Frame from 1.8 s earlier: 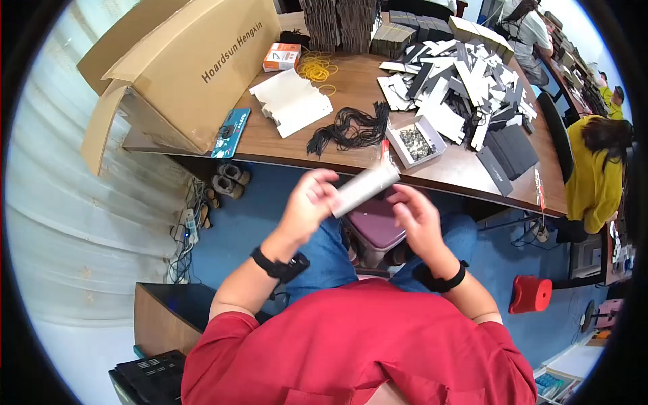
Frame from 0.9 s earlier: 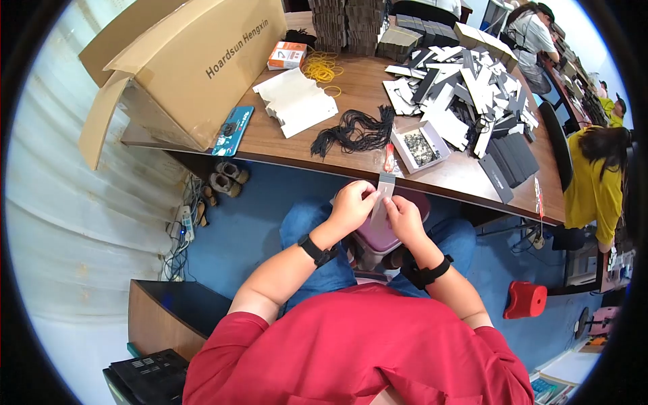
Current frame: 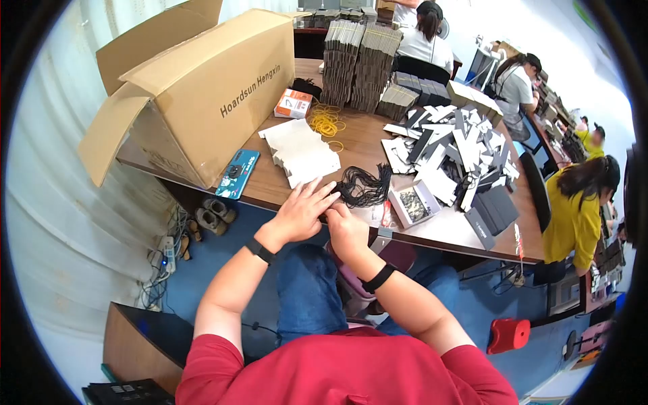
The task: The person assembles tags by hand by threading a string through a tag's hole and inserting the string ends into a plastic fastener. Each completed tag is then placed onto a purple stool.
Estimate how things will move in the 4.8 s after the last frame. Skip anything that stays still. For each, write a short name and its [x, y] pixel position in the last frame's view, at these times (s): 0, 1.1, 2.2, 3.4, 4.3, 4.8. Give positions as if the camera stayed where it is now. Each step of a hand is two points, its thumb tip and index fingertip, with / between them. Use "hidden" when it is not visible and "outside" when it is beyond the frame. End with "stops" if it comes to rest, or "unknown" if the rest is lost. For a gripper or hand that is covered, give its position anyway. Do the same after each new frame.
left hand: [317, 216]/[337, 193] [387, 264]/[398, 245] [393, 258]/[394, 258] [383, 245]/[383, 243] [387, 253]/[386, 251] [384, 263]/[386, 264]
right hand: [333, 220]/[332, 216] [407, 279]/[411, 274] [405, 254]/[407, 247] [410, 230]/[409, 233] [395, 253]/[394, 249] [398, 266]/[401, 261]

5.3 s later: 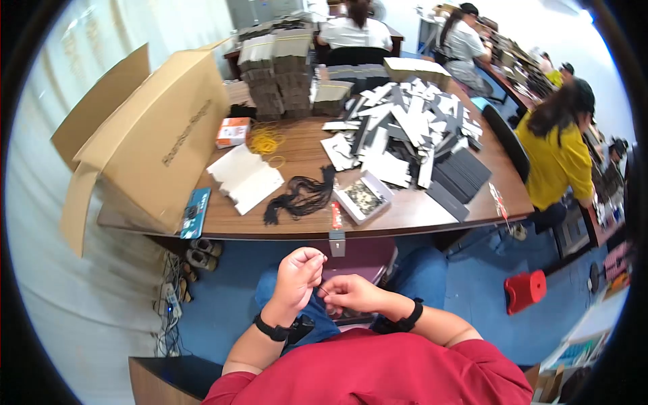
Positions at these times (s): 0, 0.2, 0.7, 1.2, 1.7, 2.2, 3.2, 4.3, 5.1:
thin black string: [319, 285] [302, 274] [287, 280] [334, 274] [337, 268] [340, 262] [333, 263] [342, 265] [334, 272]
left hand: [319, 258]/[322, 258] [270, 242]/[273, 242] [241, 243]/[241, 244] [334, 269]/[335, 271] [336, 276]/[336, 277] [333, 270]/[335, 272] [331, 267]/[332, 266] [334, 267]/[335, 266] [340, 274]/[340, 271]
right hand: [327, 300]/[318, 294] [334, 289]/[330, 293] [343, 291]/[340, 287] [339, 281]/[336, 268] [343, 279]/[342, 269] [352, 261]/[348, 254] [339, 266]/[339, 261] [345, 262]/[348, 265] [342, 272]/[343, 268]

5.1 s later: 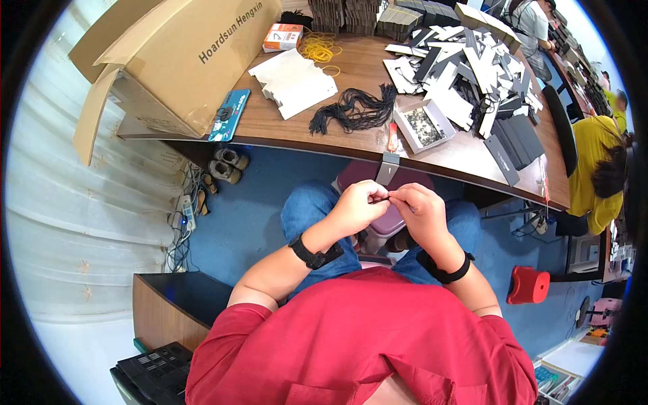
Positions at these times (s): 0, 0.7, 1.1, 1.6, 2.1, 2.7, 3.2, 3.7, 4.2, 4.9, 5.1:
thin black string: [383, 199] [394, 204] [390, 199] [390, 193] [391, 183] [397, 185] [396, 184] [394, 198] [388, 195] [384, 193] [382, 201]
small string fastener: [390, 196] hidden hidden hidden [391, 180] [398, 184] [394, 183] hidden hidden hidden hidden
left hand: [386, 203]/[387, 200] [388, 205]/[391, 201] [385, 199]/[386, 195] [387, 191]/[387, 193] [384, 184]/[387, 184] [388, 189]/[393, 185] [386, 187]/[389, 185] [378, 196]/[379, 197] [385, 187]/[382, 198] [384, 195]/[383, 195] [377, 184]/[376, 180]
right hand: [393, 201]/[396, 197] [399, 199]/[398, 205] [394, 194]/[395, 197] [390, 195]/[394, 194] [397, 190]/[397, 182] [404, 189]/[407, 187] [421, 179]/[406, 181] [408, 200]/[412, 196] [389, 203]/[391, 193] [387, 202]/[390, 194] [392, 190]/[393, 190]

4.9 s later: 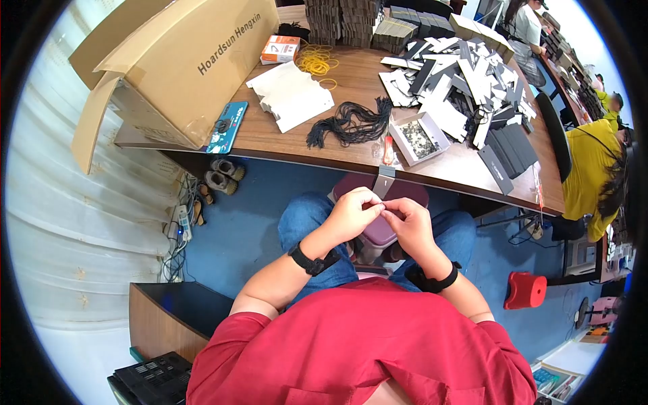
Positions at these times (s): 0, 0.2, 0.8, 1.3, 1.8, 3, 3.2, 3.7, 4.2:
white rectangular paper tag: [382, 186] [382, 186] [382, 186] [363, 183] [375, 188] [366, 206] [367, 199] hidden hidden
thin black string: [381, 206] [379, 213] [385, 200] [384, 195] [383, 196] [378, 198] [373, 205] [368, 201] [376, 200]
left hand: [381, 208]/[380, 207] [373, 197]/[372, 193] [384, 197]/[385, 196] [381, 198]/[383, 198] [380, 200]/[382, 200] [362, 209]/[365, 212] [355, 202]/[358, 207] [363, 198]/[372, 199] [365, 207]/[373, 201]
right hand: [383, 214]/[386, 206] [388, 202]/[389, 202] [387, 203]/[388, 201] [394, 192]/[395, 180] [389, 192]/[393, 182] [395, 186]/[391, 192] [399, 187]/[393, 187] [373, 209]/[370, 196] [382, 202]/[381, 198]

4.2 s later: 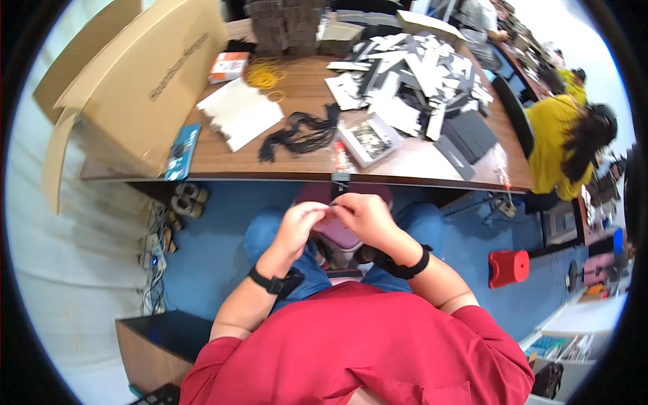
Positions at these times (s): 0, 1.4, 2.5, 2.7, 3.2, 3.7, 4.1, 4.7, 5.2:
white rectangular paper tag: hidden [353, 224] [347, 224] [364, 228] [365, 228] [397, 110] hidden hidden hidden
thin black string: [332, 207] [367, 201] [363, 224] [377, 218] hidden hidden hidden hidden hidden
white rectangular paper tag: hidden hidden hidden hidden hidden hidden [234, 131] [246, 131] [339, 224]
left hand: [322, 215]/[330, 208] [355, 225]/[358, 218] [355, 230]/[345, 223] [361, 241]/[348, 242] [350, 246]/[352, 239] [263, 169]/[255, 158] [238, 150]/[230, 141] [230, 148]/[227, 143] [328, 244]/[329, 235]
right hand: [338, 208]/[337, 204] [385, 174]/[381, 178] [370, 216]/[369, 224] [388, 193]/[383, 201] [365, 224]/[361, 201] [424, 107]/[420, 107] [404, 146]/[410, 129] [390, 187]/[390, 175] [339, 223]/[339, 221]

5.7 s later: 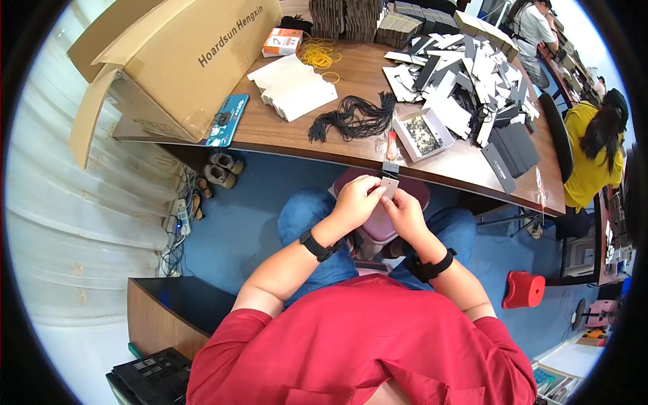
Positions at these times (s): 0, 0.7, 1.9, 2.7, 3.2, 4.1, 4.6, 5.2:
thin black string: hidden hidden [350, 159] [376, 191] [392, 211] [395, 189] [396, 190] [394, 184]
left hand: [381, 189]/[380, 184] [328, 146]/[319, 146] [347, 163]/[355, 144] [398, 216]/[409, 207] [384, 211]/[386, 210] [392, 187]/[394, 187] [393, 189]/[395, 188] [390, 183]/[391, 182]
right hand: [382, 198]/[381, 193] [368, 215]/[369, 213] [351, 157]/[346, 169] [397, 222]/[402, 222] [400, 209]/[402, 210] [427, 138]/[429, 139] [430, 134]/[429, 128] [432, 131]/[432, 124]

